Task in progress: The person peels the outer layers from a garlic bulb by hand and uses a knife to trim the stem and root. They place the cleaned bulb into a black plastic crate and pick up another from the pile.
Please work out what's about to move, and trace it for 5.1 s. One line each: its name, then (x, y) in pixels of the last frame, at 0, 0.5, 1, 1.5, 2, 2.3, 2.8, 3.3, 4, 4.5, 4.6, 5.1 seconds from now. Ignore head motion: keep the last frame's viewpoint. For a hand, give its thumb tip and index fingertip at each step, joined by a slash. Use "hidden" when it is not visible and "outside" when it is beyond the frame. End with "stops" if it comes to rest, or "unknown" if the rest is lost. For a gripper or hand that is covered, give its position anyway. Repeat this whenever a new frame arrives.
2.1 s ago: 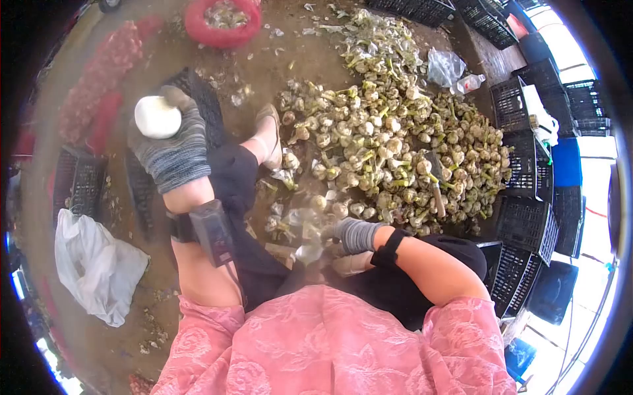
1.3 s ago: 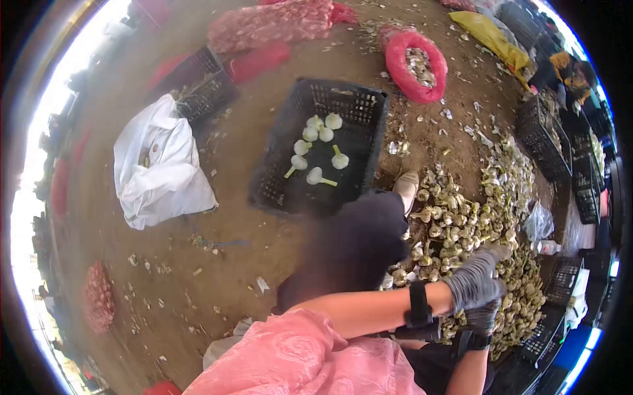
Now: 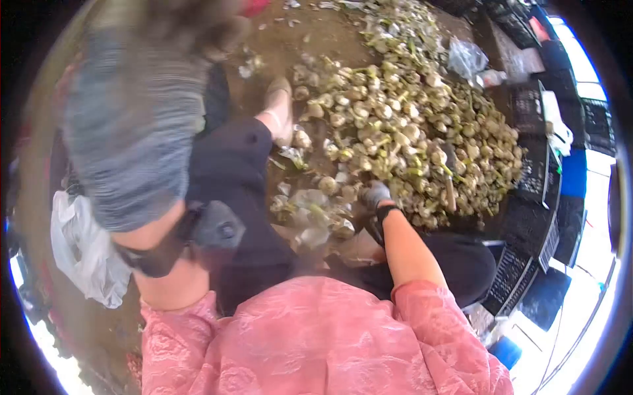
garlic bulb with short stem: hidden hidden (334, 117) (411, 141) (417, 167) (399, 155) (394, 130) (396, 143) (401, 143) (388, 155) (401, 162) (391, 154)
left hand: (124, 4)/outside (126, 130)/(126, 128) (158, 80)/(167, 73) (431, 193)/(426, 122) (431, 207)/(426, 144) (422, 191)/(404, 118) (417, 160)/(395, 108) (415, 175)/(397, 106) (416, 191)/(399, 105) (412, 195)/(390, 115) (421, 204)/(403, 121) (402, 208)/(400, 118)
right hand: (364, 192)/(367, 189) (352, 197)/(351, 179) (345, 124)/(343, 106) (437, 182)/(446, 133) (429, 174)/(433, 145) (429, 158)/(424, 133) (437, 157)/(431, 132) (479, 135)/(468, 119) (426, 171)/(435, 145) (434, 153)/(439, 148) (445, 146)/(447, 139) (418, 187)/(426, 151)

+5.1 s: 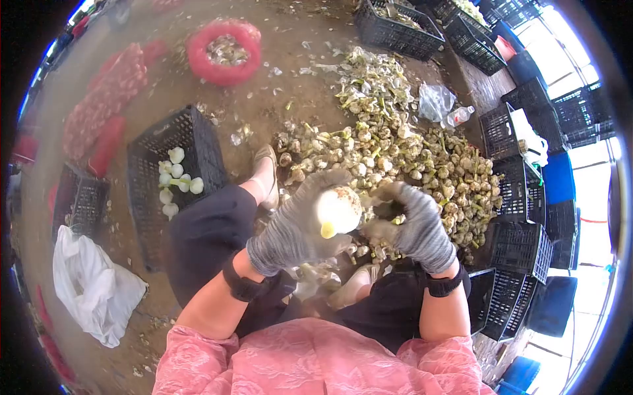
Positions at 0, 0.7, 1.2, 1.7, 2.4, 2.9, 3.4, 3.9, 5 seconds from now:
garlic bulb with short stem: (338, 209) (336, 209) (336, 226) (324, 199) (318, 211) (328, 207) (341, 240) (286, 194) (324, 221)
left hand: (350, 249)/(345, 180) (352, 244)/(343, 183) (338, 234)/(347, 198) (330, 210)/(335, 176) (332, 237)/(332, 174) (352, 245)/(336, 184) (346, 274)/(356, 201) (263, 177)/(302, 163) (325, 218)/(333, 194)
right hand: (368, 232)/(373, 202) (344, 235)/(349, 203) (359, 225)/(355, 206) (362, 206)/(354, 189) (418, 176)/(413, 162) (359, 221)/(363, 213) (385, 189)/(387, 181) (391, 196)/(384, 191) (334, 241)/(346, 205)

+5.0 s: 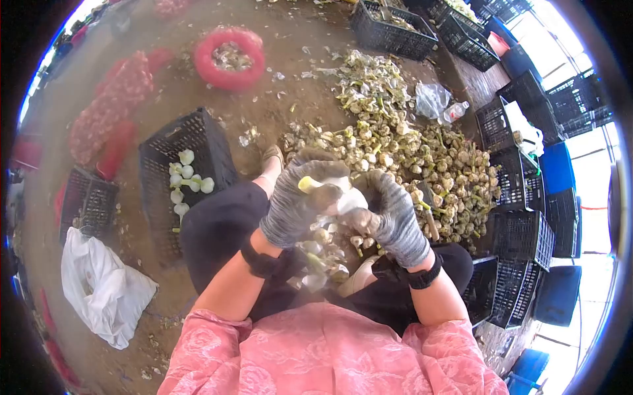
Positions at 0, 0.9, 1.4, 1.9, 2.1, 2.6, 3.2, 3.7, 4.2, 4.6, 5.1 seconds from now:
garlic bulb with short stem: (336, 195) (332, 190) (336, 195) (365, 185) (366, 172) (336, 172) (323, 174) (153, 155) (205, 198) stops
garlic bulb with long stem: hidden hidden hidden hidden hidden hidden hidden hidden hidden (361, 138) (352, 180)
left hand: (338, 188)/(342, 172) (328, 181)/(328, 166) (333, 179)/(334, 173) (326, 179)/(328, 166) (330, 177)/(328, 165) (292, 162)/(302, 155) (290, 146)/(314, 162) (137, 160)/(151, 149) (285, 136)/(288, 131) (327, 167)/(313, 150) (357, 185)/(354, 156)
right hand: (345, 211)/(353, 184) (362, 193)/(366, 194) (346, 207)/(347, 197) (360, 200)/(362, 201) (351, 205)/(347, 196) (340, 200)/(344, 197) (343, 207)/(342, 200) (356, 213)/(357, 213) (381, 180)/(387, 176) (359, 146)/(362, 127) (358, 178)/(364, 156)

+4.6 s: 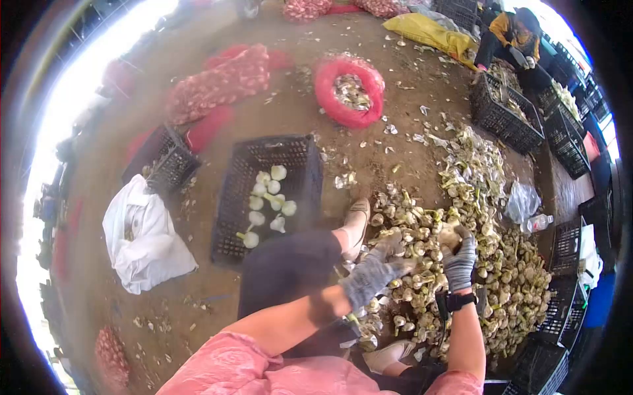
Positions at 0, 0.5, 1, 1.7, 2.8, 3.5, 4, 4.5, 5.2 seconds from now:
garlic bulb with long stem: (450, 238) (428, 300) (414, 306) (413, 276) (407, 281) (404, 287) (400, 290) (397, 292) (395, 307)
left hand: (411, 267)/(404, 240) (431, 311)/(441, 277) (414, 334)/(432, 282) (416, 303)/(420, 257) (408, 289)/(420, 263) (405, 276)/(415, 266) (405, 290)/(412, 267) (394, 303)/(414, 270) (392, 315)/(412, 293)
right hand: (445, 244)/(456, 228) (434, 300)/(449, 279) (431, 313)/(433, 290) (433, 302)/(440, 278) (423, 316)/(433, 296) (431, 311)/(432, 289) (428, 305)/(426, 293) (433, 302)/(433, 290) (413, 315)/(417, 308)

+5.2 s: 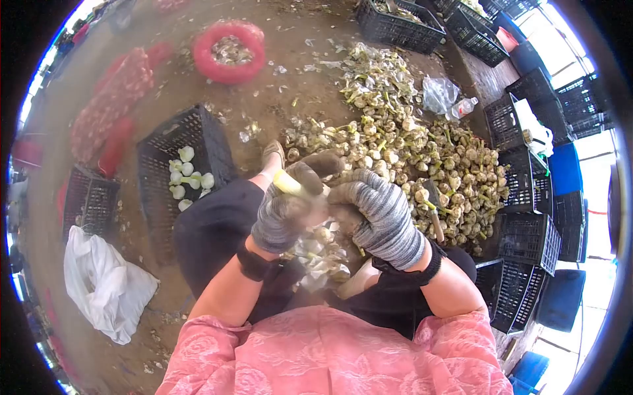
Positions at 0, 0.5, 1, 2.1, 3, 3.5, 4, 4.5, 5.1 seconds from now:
garlic bulb with thick green stem: hidden hidden hidden (363, 158) (350, 190) (360, 174) (335, 209) (345, 246) (365, 243)
left hand: (304, 210)/(319, 181) (306, 175)/(313, 172) (278, 156)/(301, 168) (312, 166)/(302, 147) (328, 182)/(349, 169) (293, 165)/(310, 166) (335, 249)/(344, 201) (301, 230)/(357, 215) (347, 229)/(351, 223)
right hand: (338, 209)/(337, 198) (326, 214)/(330, 190) (352, 198)/(352, 192) (367, 160)/(370, 148) (367, 186)/(363, 168) (413, 173)/(403, 157) (347, 218)/(349, 216) (376, 271)/(379, 253) (394, 275)/(389, 261)

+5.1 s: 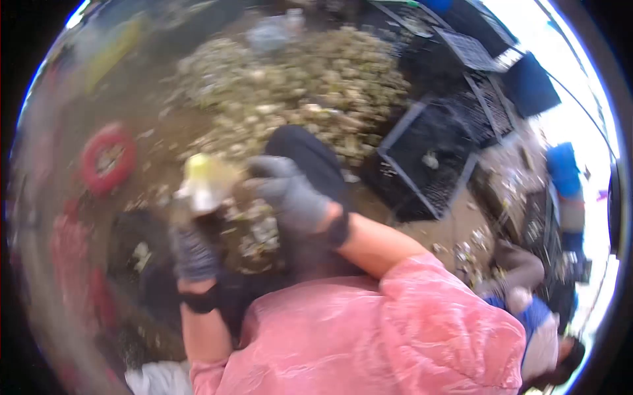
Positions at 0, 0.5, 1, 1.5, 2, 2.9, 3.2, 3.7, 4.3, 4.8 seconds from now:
garlic bulb with thick green stem: (204, 188) (281, 153) (341, 127) (401, 155) (391, 157) (274, 146) (268, 155) (259, 164) (269, 168) (260, 163)
left hand: (178, 192)/(200, 185) (281, 157)/(272, 145) (313, 147)/(307, 131) (366, 161)/(357, 150) (367, 156)/(356, 150) (243, 130)/(275, 124) (257, 150)/(272, 140) (283, 174)/(255, 148) (290, 183)/(269, 149) (227, 151)/(266, 147)
right hand: (241, 187)/(234, 181) (326, 151)/(307, 149) (411, 130)/(398, 119) (447, 176)/(439, 172) (432, 166)/(422, 156) (357, 152)/(341, 134) (301, 168)/(300, 142) (280, 168)/(281, 152) (287, 168)/(283, 155) (313, 162)/(306, 155)

